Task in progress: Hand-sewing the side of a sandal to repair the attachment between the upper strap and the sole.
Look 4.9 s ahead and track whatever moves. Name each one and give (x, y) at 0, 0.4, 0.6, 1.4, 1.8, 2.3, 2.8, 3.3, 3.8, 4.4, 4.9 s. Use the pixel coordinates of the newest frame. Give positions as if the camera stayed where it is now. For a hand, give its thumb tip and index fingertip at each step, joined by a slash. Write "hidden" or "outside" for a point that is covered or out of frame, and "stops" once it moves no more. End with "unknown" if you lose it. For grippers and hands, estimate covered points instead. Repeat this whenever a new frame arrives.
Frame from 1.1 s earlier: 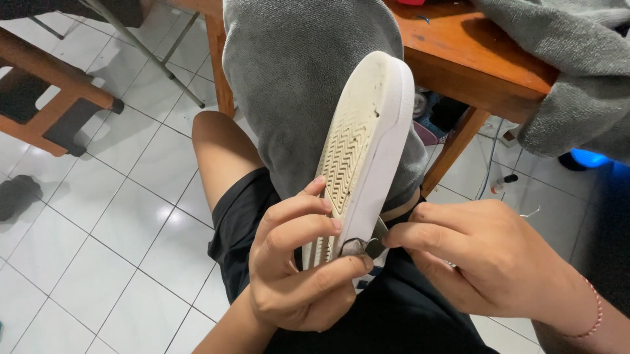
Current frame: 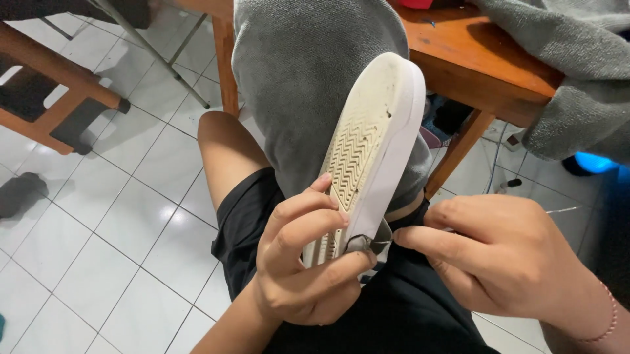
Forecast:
right hand: (430, 234)/(407, 234) (423, 236)/(396, 237) (421, 239)/(396, 238) (422, 243)/(397, 237) (419, 241)/(395, 238) (419, 236)/(394, 234) (419, 238)/(393, 231) (420, 242)/(392, 236) (415, 241)/(392, 234) (425, 240)/(402, 240) (416, 242)/(391, 236)

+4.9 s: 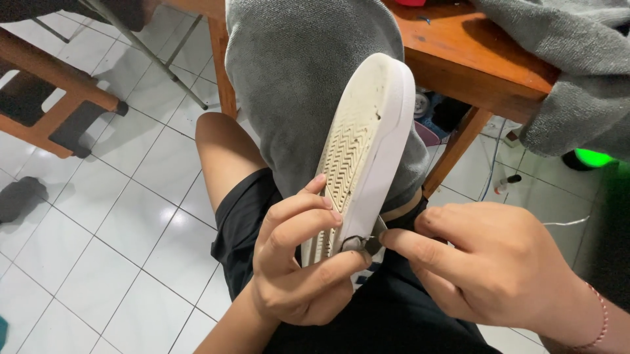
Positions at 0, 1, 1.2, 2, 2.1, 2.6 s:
white-soled sandal: (358, 168) (364, 170) (356, 171) (344, 193) (339, 193) (294, 208)
sewing awl with white thread: (378, 238) (406, 227) (427, 236) (383, 225) (374, 221) (379, 224)
left hand: (332, 260)/(365, 257) (341, 264)/(371, 259) (328, 266)/(360, 257) (343, 248)/(296, 171) (339, 249)/(293, 162) (295, 262)/(274, 151)
right hand: (413, 244)/(388, 237) (451, 240)/(419, 225) (427, 243)/(419, 234) (362, 241)/(359, 235) (353, 241)/(352, 236) (365, 248)/(361, 239)

